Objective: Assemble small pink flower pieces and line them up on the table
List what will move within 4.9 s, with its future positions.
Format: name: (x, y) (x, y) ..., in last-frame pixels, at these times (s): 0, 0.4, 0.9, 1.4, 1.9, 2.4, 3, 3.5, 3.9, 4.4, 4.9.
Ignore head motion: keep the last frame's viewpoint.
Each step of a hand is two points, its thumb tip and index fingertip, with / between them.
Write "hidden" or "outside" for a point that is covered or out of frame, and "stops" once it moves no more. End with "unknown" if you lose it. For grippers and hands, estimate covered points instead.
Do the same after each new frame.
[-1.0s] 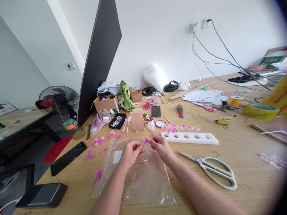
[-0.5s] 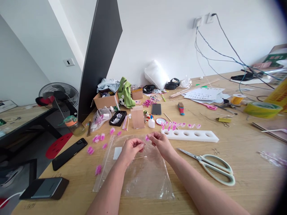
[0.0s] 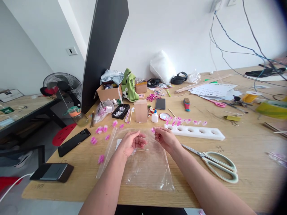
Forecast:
small pink flower piece: (153, 130) (150, 133) (150, 134) (149, 132) (141, 125) (91, 149) (96, 153) stops
left hand: (141, 131)/(145, 137) (146, 136)/(147, 141) (148, 141)/(147, 142) (148, 140)/(146, 141) (137, 134)/(138, 135) (88, 160)/(88, 163) (92, 160)/(94, 163) (91, 161)/(94, 163) (91, 161)/(94, 163) (91, 161)/(93, 162) (97, 162)/(98, 150)
right hand: (153, 128)/(157, 133) (151, 130)/(154, 135) (150, 130)/(153, 135) (149, 131)/(152, 137) (151, 128)/(149, 132) (150, 129)/(148, 134) (149, 133)/(148, 137) (148, 134)/(148, 139) unknown

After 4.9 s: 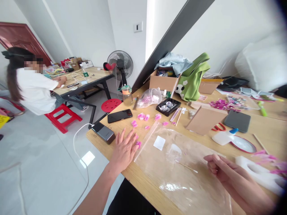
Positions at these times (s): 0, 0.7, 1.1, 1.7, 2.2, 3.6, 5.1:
small pink flower piece: (134, 124) (134, 124) (134, 124) (134, 123) (202, 133) (208, 154) (202, 156)
left hand: (137, 146)/(139, 136) (130, 135)/(131, 131) (128, 127)/(130, 128) (128, 127)/(131, 130) (208, 149)/(205, 148) (211, 164)/(203, 163) (208, 156)/(200, 158)

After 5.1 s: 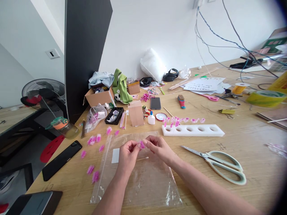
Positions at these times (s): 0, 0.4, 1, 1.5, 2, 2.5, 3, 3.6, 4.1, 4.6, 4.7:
left hand: (142, 143)/(141, 148) (142, 144)/(140, 149) (143, 144)/(141, 149) (143, 144)/(141, 150) (142, 143)/(141, 147) (139, 142)/(138, 139) (138, 145)/(147, 144) (138, 145)/(138, 144) (141, 146)/(141, 148) stops
right hand: (142, 142)/(146, 148) (142, 145)/(144, 149) (142, 144)/(146, 149) (142, 144)/(144, 148) (142, 146)/(143, 149) (143, 145)/(146, 148) (148, 144)/(149, 147) (148, 135)/(147, 141) (142, 146)/(143, 146) (143, 144)/(145, 147) (143, 144)/(145, 147)

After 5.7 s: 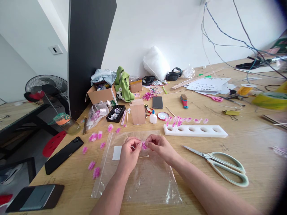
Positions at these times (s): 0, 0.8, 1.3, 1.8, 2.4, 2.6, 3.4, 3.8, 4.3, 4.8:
right hand: (145, 143)/(147, 147) (145, 141)/(149, 145) (143, 144)/(147, 148) (144, 141)/(146, 146) (144, 140)/(147, 147) (145, 139)/(148, 148) (143, 141)/(146, 148) (147, 136)/(150, 149) (144, 140)/(149, 148) (143, 142)/(148, 149)

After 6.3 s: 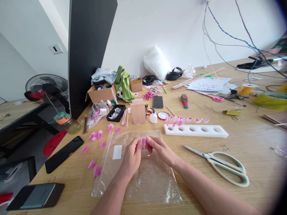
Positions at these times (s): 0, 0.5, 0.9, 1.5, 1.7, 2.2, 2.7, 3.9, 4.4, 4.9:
small pink flower piece: (144, 142) (143, 141) (145, 145) (138, 135) (139, 136) (138, 136) (140, 138) (144, 140) (144, 141) (145, 144)
left hand: (142, 140)/(142, 150) (138, 139)/(142, 140) (141, 141)/(144, 138) (142, 141)/(142, 141) (143, 142)/(143, 143) (140, 138)/(140, 139) (142, 140)/(142, 141) (146, 143)/(146, 145) (144, 141)/(143, 142) (145, 141)/(144, 143)
right hand: (146, 137)/(150, 150) (145, 141)/(150, 150) (148, 144)/(152, 150) (144, 143)/(143, 146) (143, 145)/(143, 149) (142, 145)/(144, 150) (144, 142)/(143, 142) (145, 139)/(145, 143) stops

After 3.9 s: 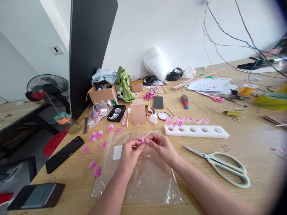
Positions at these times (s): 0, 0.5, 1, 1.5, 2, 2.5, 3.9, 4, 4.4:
right hand: (146, 140)/(146, 143) (145, 140)/(145, 144) (145, 139)/(147, 143) (145, 141)/(145, 145) (145, 140)/(146, 144) (146, 139)/(147, 143) (150, 133)/(150, 143) (150, 133)/(149, 142) (146, 137)/(150, 144)

